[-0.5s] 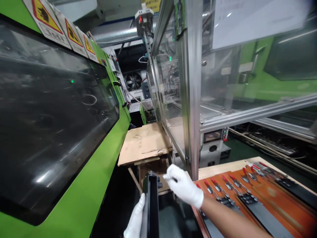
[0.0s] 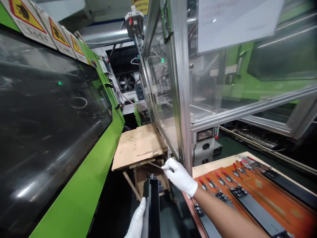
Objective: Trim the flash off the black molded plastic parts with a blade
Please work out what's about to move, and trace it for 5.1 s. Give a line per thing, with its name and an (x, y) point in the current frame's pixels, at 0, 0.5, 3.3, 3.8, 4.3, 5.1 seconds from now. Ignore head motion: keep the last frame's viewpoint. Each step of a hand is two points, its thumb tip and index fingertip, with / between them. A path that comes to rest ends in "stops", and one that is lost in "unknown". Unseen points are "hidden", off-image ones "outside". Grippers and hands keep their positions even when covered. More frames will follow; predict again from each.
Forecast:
black molded plastic part: hidden (143, 200) hidden (156, 191) (160, 196) (160, 198)
thin metal trimming blade: (157, 166) (149, 227) (158, 213) (169, 191) (163, 208) (157, 205)
right hand: (165, 171)/(165, 175) (160, 215)/(160, 221) (170, 210)/(169, 214) (165, 193)/(161, 196) (170, 214)/(165, 203) (169, 209)/(164, 217)

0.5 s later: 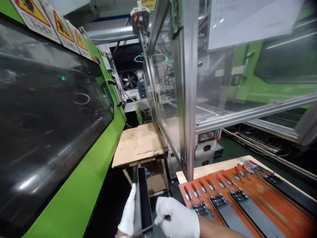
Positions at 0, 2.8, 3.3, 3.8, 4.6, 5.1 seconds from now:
black molded plastic part: (142, 200) hidden (156, 192) (160, 197) (159, 199) (158, 203)
thin metal trimming blade: (148, 228) (157, 214) (169, 193) (162, 209) (156, 206) (160, 196)
right hand: (159, 216)/(160, 222) (170, 212)/(169, 216) (165, 194)/(161, 197) (169, 215)/(164, 204) (169, 211)/(163, 218) (167, 210)/(161, 218)

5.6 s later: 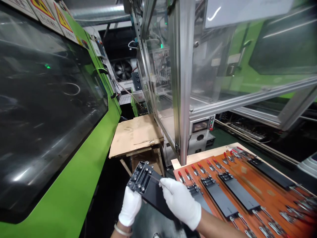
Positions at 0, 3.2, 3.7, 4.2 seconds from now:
black molded plastic part: (153, 189) (158, 167) (159, 173) (160, 180)
thin metal trimming blade: (155, 178) (158, 181) (176, 168) (160, 182)
left hand: (144, 182)/(144, 175) (150, 171)/(151, 174) unknown
right hand: (164, 186)/(157, 189) (160, 187)/(158, 194) (175, 173)/(175, 180) (167, 185)/(164, 193)

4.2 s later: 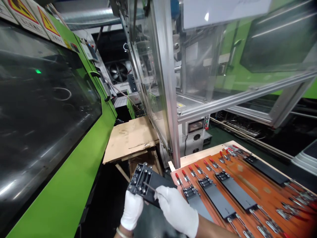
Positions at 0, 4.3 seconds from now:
black molded plastic part: (153, 186) (137, 170)
thin metal trimming blade: (152, 189) (164, 175)
left hand: (143, 185)/(143, 181) (153, 185)/(151, 177)
right hand: (159, 192)/(156, 202) (172, 182)/(165, 182)

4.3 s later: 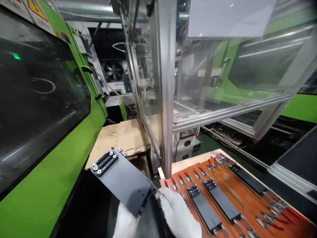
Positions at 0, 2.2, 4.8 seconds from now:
black molded plastic part: (124, 181) (132, 185) (104, 192)
thin metal trimming blade: (154, 187) (146, 211) (140, 220)
left hand: (141, 199)/(139, 189) (133, 213)/(140, 213) (132, 208)/(131, 206)
right hand: (162, 196)/(154, 195) (165, 210)/(163, 210) outside/(149, 221)

